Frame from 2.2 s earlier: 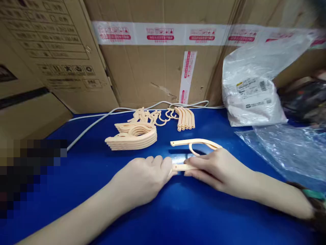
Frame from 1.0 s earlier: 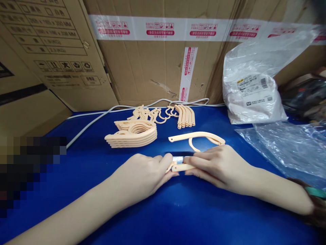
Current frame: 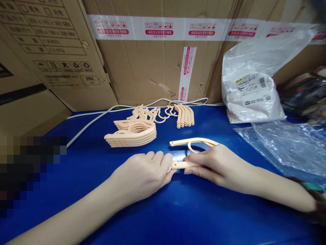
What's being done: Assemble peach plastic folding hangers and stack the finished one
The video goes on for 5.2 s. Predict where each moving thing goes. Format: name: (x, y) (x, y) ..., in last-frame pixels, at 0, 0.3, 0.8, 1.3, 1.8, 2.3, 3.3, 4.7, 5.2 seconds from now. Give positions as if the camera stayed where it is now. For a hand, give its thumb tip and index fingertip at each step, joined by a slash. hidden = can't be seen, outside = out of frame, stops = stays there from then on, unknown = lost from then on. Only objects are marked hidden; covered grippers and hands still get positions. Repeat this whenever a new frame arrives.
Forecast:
peach hanger end extension: (170, 167) (169, 167) (168, 167) (168, 167) (169, 170) (169, 168) (178, 177) (170, 172) (163, 166)
left hand: (171, 167)/(162, 170) (173, 167)/(163, 170) (175, 167)/(163, 172) (172, 166)/(162, 170) (172, 167)/(162, 173) (175, 171)/(163, 173) (167, 176)/(166, 183) (184, 176)/(174, 184) (181, 176)/(162, 174)
right hand: (186, 170)/(194, 175) (187, 169)/(195, 174) (188, 168)/(191, 170) (188, 166)/(192, 170) (188, 172)/(197, 176) (187, 168)/(194, 172) (182, 185)/(186, 179) (186, 178)/(188, 177) (186, 168)/(196, 171)

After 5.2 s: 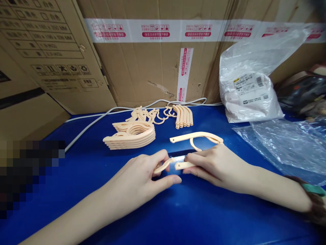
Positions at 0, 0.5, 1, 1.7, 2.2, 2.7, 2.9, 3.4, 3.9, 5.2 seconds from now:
peach folding hanger body with hook: (204, 145) (204, 146) (203, 148) (203, 150) (203, 151) (199, 146) (195, 144) (194, 148) (197, 157) (197, 153)
peach hanger end extension: (161, 167) (168, 171) (169, 173) (171, 174) (169, 176) (165, 169) (160, 165) (168, 175) hidden (177, 155)
left hand: (180, 177)/(161, 176) (180, 175)/(167, 181) (172, 175)/(161, 180) (176, 173)/(165, 177) (178, 177)/(164, 176) (170, 168)/(164, 173) (167, 163)/(161, 168) (173, 175)/(167, 178) (166, 176)/(165, 180) (162, 166)/(176, 170)
right hand: (185, 169)/(195, 172) (186, 173)/(193, 176) (184, 173)/(193, 176) (184, 174)/(193, 177) (183, 173)/(193, 176) (187, 170)/(188, 167) (193, 150)/(191, 148) (195, 141)/(192, 144) (197, 144)/(199, 148) (195, 141)/(192, 142)

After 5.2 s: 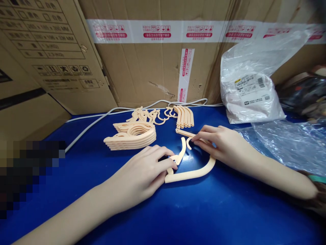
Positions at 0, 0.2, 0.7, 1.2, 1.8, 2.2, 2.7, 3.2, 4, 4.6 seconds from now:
peach folding hanger body with hook: (199, 154) (198, 154) (198, 153) (197, 154) (198, 153) (190, 161) (174, 181) (165, 177) (159, 174) (159, 171)
peach hanger end extension: (178, 157) (178, 156) (179, 157) (184, 164) (181, 167) (172, 161) (172, 160) (173, 158) (171, 154) (170, 152)
left hand: (164, 168)/(177, 171) (163, 172)/(178, 172) (174, 181)/(175, 169) (174, 183)/(179, 177) (172, 175)/(177, 176) (168, 162)/(166, 165) (170, 166)/(164, 166) (167, 163)/(169, 166) (160, 160)/(165, 156) (185, 198)/(186, 184)
right hand: (196, 142)/(193, 143) (199, 139)/(194, 141) (200, 139)/(194, 141) (199, 140)/(195, 141) (199, 141)/(192, 144) (193, 156)/(188, 157) (186, 194)/(184, 190) (188, 172)/(185, 167) (187, 185)/(186, 182) (172, 127)/(175, 125)

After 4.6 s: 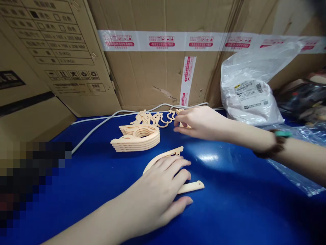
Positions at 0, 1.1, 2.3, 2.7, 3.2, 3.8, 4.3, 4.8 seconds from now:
peach folding hanger body with hook: (166, 171) (164, 171) (167, 160) (167, 162) stops
peach hanger end extension: hidden (174, 105) (202, 159) (205, 159) (206, 163) (206, 167) stops
left hand: (191, 198)/(192, 184) (185, 192)/(189, 190) (185, 173)/(186, 171) (183, 172)/(187, 172) (185, 173)/(186, 174) (185, 174)/(187, 174) stops
right hand: (176, 129)/(179, 128) (174, 107)/(171, 104) (203, 165)/(203, 175) (200, 167)/(201, 174) (203, 167)/(199, 172) (205, 169)/(198, 166) (204, 171)/(196, 164) (203, 168)/(195, 167)

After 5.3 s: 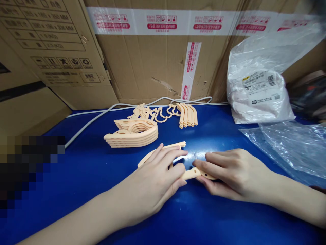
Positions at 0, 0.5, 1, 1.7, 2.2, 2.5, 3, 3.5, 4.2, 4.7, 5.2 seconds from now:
peach folding hanger body with hook: (163, 165) (163, 166) (165, 167) (166, 169) (169, 173) (168, 173) (167, 171) (168, 174) (169, 174) (172, 172) (172, 169)
peach hanger end extension: (208, 175) (210, 177) (212, 179) (215, 185) (230, 200) (222, 191) (205, 163) (193, 189) (191, 182) (190, 177) (185, 170)
left hand: (183, 181)/(183, 181) (184, 183)/(183, 183) (185, 184)/(183, 186) (185, 190)/(179, 195) (175, 169)/(181, 165) (174, 168)/(183, 150) (173, 168)/(182, 149) (175, 167)/(180, 156) (175, 168)/(179, 157) (178, 173)/(181, 154) (178, 170)/(182, 150)
right hand: (201, 174)/(198, 172) (199, 176)/(211, 180) (197, 182)/(214, 183) (200, 189)/(216, 188) (210, 212)/(228, 202) (205, 220)/(220, 189) (204, 199)/(201, 163) (207, 232)/(193, 202) (206, 218)/(182, 209) (203, 184)/(184, 181) (197, 172)/(183, 168)

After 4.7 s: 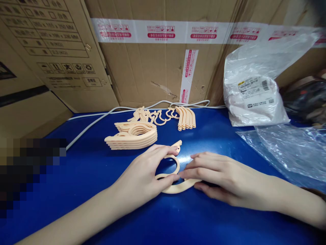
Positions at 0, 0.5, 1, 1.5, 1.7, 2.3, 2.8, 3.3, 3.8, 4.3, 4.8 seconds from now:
peach folding hanger body with hook: (170, 174) (170, 170) (175, 173) (182, 177) (189, 174) (186, 160) (188, 160) (186, 160) (145, 118) (136, 127) (136, 128)
peach hanger end extension: (176, 150) (176, 152) (173, 153) (173, 161) (175, 161) hidden hidden hidden hidden hidden hidden
peach hanger end extension: (187, 178) (183, 171) (184, 170) (188, 168) (175, 176) (172, 169) (173, 168) (171, 169) (130, 126) (122, 131) (123, 132)
left hand: (176, 174)/(179, 156) (177, 172)/(180, 151) (160, 160)/(178, 157) (165, 170)/(180, 158) (177, 187)/(183, 156) (175, 176)/(180, 145) (175, 175)/(180, 143) (171, 172)/(181, 144) (138, 129)/(138, 103) (131, 133)/(131, 114) (130, 138)/(131, 114)
right hand: (200, 185)/(182, 181) (194, 173)/(181, 170) (198, 158)/(182, 143) (193, 187)/(183, 139) (199, 214)/(176, 155) (199, 156)/(199, 162) (199, 160)/(202, 166) (198, 160)/(197, 168) (197, 175)/(185, 152) stops

